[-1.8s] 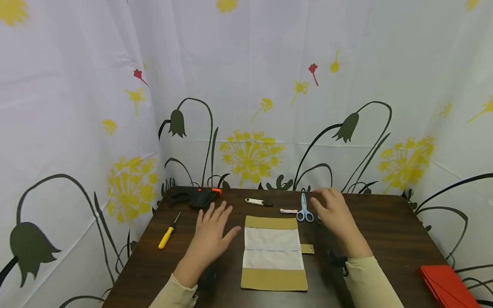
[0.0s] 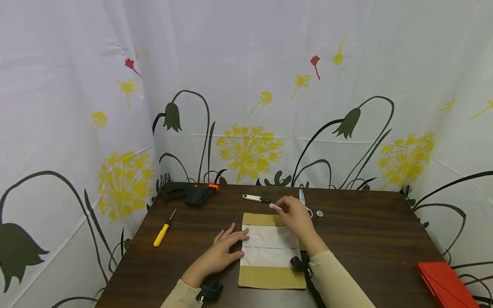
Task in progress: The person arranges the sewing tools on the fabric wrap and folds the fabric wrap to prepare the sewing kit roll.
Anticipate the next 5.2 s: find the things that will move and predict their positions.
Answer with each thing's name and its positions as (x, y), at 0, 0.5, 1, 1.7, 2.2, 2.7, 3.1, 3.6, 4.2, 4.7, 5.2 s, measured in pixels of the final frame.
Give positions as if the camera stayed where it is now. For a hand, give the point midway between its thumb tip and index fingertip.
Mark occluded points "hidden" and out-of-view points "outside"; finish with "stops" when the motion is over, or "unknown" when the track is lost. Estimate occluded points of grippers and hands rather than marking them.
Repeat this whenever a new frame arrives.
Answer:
small pink and white sewing tool: (277, 208) (259, 223) (260, 224) (255, 228) (253, 230) (252, 230) (252, 230) (251, 232) (250, 235) (248, 236) (247, 239)
right hand: (265, 208) (248, 221) (251, 220) (246, 224) (245, 224) (245, 225) (247, 223) (244, 226) (241, 230) (240, 231) (239, 234)

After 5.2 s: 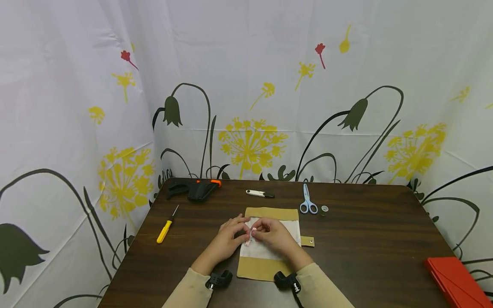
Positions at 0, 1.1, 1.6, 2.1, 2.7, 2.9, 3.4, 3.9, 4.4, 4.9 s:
green thread spool: (324, 211) (324, 211) (324, 211) (324, 211) (324, 211) (324, 211) (324, 210) (325, 208) (315, 203) (277, 211)
right hand: (242, 230) (244, 225) (260, 212) (291, 199) (318, 199) (312, 202) (311, 207) (313, 204) (305, 197) (270, 206)

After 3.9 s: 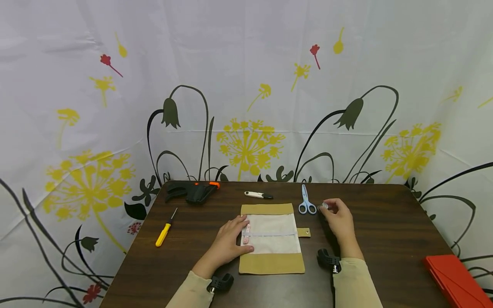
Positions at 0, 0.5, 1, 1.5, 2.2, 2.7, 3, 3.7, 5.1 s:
green thread spool: (324, 208) (313, 203) (275, 211) (265, 219) (262, 223) (259, 225) (258, 227) (258, 229) (258, 234)
right hand: (312, 204) (303, 197) (268, 206) (257, 216) (253, 218) (251, 222) (251, 224) (250, 226) (249, 229)

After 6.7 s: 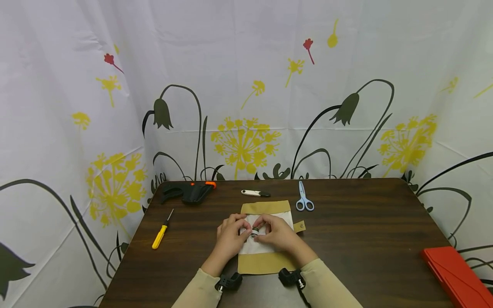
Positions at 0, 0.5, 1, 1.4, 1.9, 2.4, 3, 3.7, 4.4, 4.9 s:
light blue scissors: (303, 198) (303, 198) (303, 198) (303, 198) (303, 198) (303, 198) (302, 199) (309, 196) (320, 192) (316, 192)
right hand: (244, 231) (244, 228) (243, 233) (243, 231) (281, 200) (304, 197) (294, 202) (300, 201) (311, 193) (308, 191)

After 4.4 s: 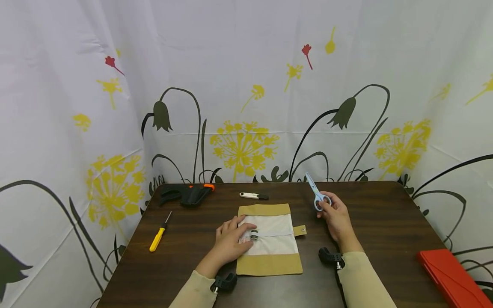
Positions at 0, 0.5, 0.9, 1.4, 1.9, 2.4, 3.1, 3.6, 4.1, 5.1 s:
light blue scissors: (317, 194) (314, 194) (287, 203) (279, 215) (280, 216) (278, 216) (274, 218) (278, 218) stops
right hand: (309, 196) (306, 194) (284, 198) (278, 207) (278, 205) (277, 206) stops

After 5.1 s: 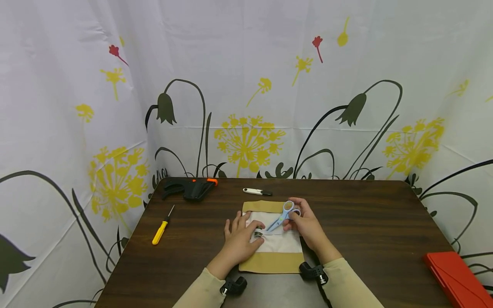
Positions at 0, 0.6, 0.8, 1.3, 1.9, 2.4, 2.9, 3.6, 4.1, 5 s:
light blue scissors: (282, 217) (277, 216) (275, 220) (273, 222) (271, 227) stops
right hand: (279, 205) (273, 206) (272, 208) (270, 212) (267, 216) (266, 219) (267, 219) (270, 203) (260, 192) (262, 197)

